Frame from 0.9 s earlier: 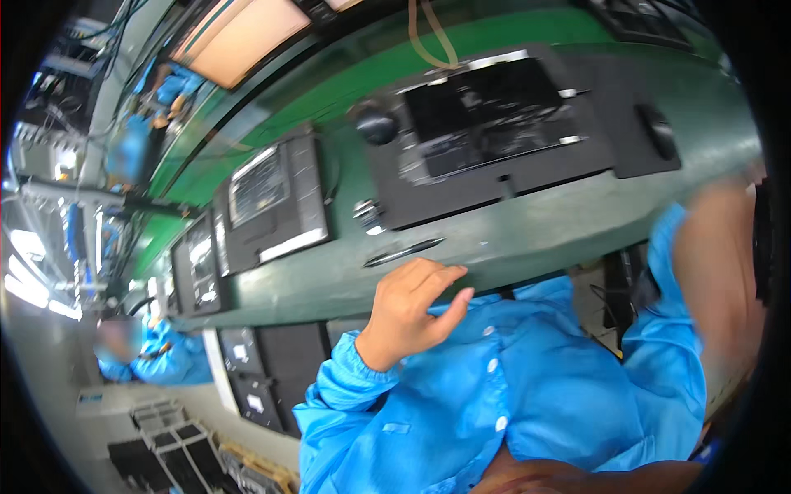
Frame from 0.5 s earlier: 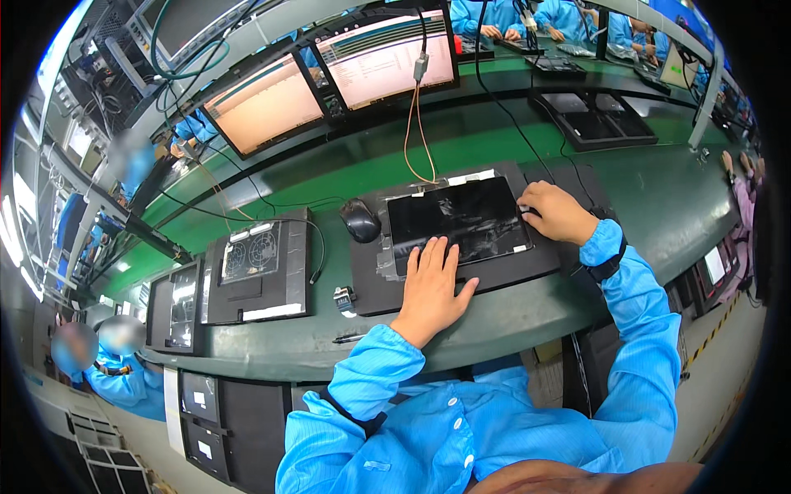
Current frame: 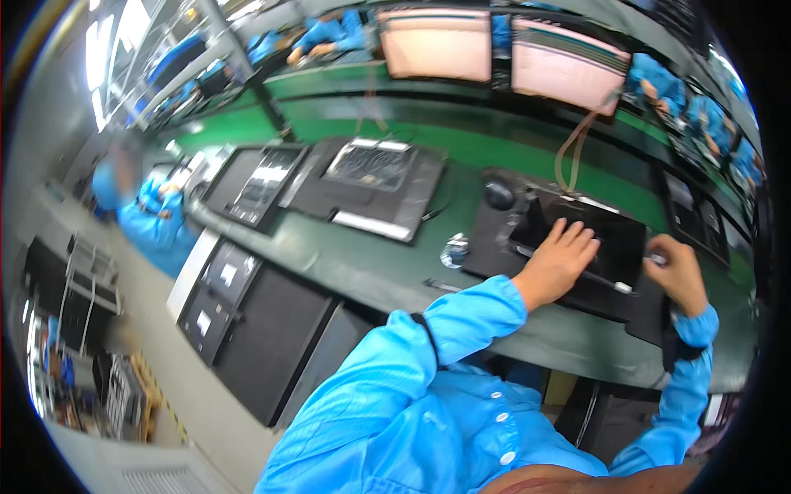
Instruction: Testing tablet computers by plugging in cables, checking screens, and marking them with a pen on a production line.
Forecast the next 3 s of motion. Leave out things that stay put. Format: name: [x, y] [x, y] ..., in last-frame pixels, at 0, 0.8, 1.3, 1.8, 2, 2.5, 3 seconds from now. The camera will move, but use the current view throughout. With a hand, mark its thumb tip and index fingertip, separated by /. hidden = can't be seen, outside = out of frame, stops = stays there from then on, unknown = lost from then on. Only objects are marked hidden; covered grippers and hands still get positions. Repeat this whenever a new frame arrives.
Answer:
tablet with black screen and gray back: [586, 243] [357, 303] [386, 294] [303, 327] [272, 324] [281, 309] hidden
black pen: [444, 287] [461, 296] [442, 342] [504, 305] [511, 296] [508, 290] [508, 290]
black cable with silver plug: [656, 258] [619, 328] stops
left hand: [572, 266]/[594, 241] [329, 308]/[340, 300] [376, 304]/[386, 295] [270, 325]/[284, 319] [248, 326]/[257, 321] [269, 318]/[273, 317] [413, 320]/[427, 314]
right hand: [649, 264]/[652, 251] [492, 315]/[497, 303] [404, 348]/[405, 334] [519, 318]/[524, 311] [534, 319]/[539, 305] [519, 331]/[523, 320] [683, 281]/[691, 272]

